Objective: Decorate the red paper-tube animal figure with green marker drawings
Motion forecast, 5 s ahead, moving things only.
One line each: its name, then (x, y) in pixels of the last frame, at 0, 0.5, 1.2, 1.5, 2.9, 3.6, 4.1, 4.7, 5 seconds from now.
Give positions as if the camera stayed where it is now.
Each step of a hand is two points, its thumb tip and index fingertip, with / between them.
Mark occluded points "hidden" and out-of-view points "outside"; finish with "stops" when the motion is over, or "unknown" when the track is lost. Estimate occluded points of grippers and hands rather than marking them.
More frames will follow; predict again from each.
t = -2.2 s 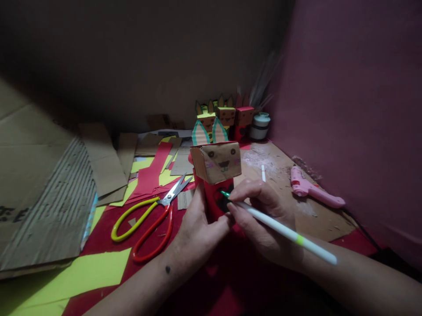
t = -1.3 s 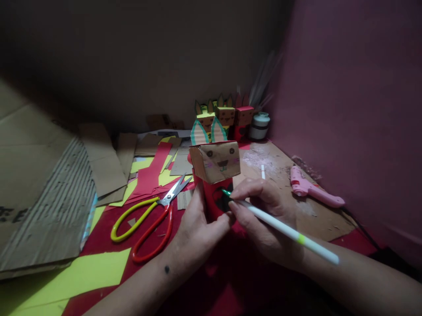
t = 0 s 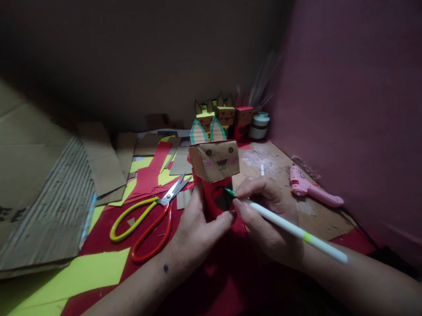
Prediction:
white marker with green tip: (286, 225) (284, 224) (284, 227) (283, 225) (282, 227) (283, 231) (282, 230) stops

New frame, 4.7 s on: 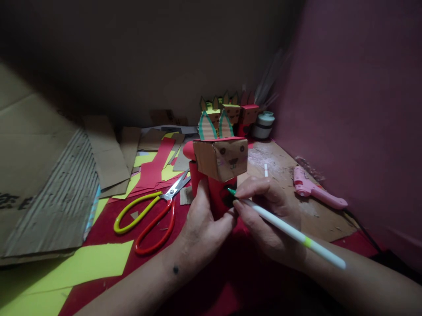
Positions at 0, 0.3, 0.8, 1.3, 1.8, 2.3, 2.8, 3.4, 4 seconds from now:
left hand: (238, 203)/(226, 183) (239, 205)/(227, 183) (242, 206)/(228, 180) (243, 206)/(229, 182) (245, 208)/(229, 180) (237, 205)/(228, 180) (238, 203)/(228, 181) (243, 209)/(229, 180) (241, 206)/(229, 182)

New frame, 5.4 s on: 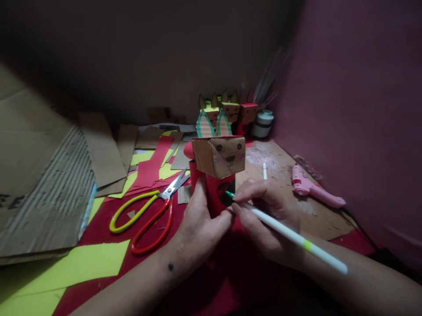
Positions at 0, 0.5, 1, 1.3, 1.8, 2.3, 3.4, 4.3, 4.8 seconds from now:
right hand: (237, 206)/(238, 207) (238, 203)/(240, 201) (238, 203)/(240, 202) (237, 201)/(239, 200) (239, 200)/(241, 198) (239, 201)/(241, 201) stops

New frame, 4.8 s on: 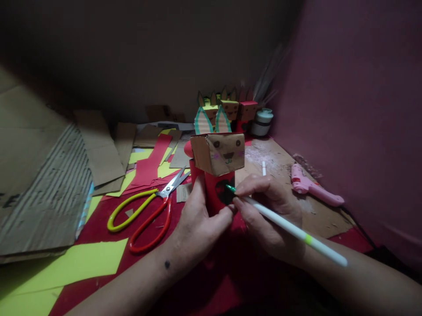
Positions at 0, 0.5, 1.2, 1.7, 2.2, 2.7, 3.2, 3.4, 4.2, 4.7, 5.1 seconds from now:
right hand: (238, 201)/(240, 200) (237, 201)/(237, 202) (237, 204)/(236, 204) (239, 205)/(238, 206) (234, 207)/(234, 209) (235, 205)/(234, 205) (237, 202)/(237, 201) (238, 200)/(237, 200) (237, 203)/(238, 203) (235, 206)/(236, 208) (235, 206)/(236, 205)

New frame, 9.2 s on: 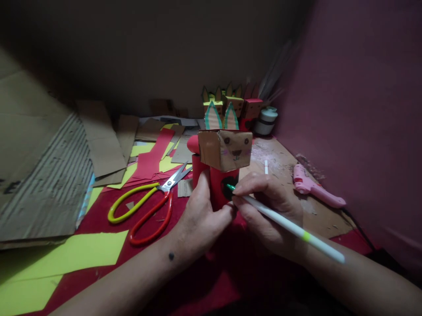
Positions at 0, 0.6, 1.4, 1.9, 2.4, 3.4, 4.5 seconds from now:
white marker with green tip: (286, 222) (287, 223) (285, 223) (288, 225) (290, 226) (293, 224) (296, 222)
right hand: (238, 202)/(237, 201) (237, 200)/(236, 201) (238, 201)/(236, 201) (239, 204)/(238, 205) (239, 206)/(238, 209) (240, 204)/(241, 206) (243, 202)/(244, 205)

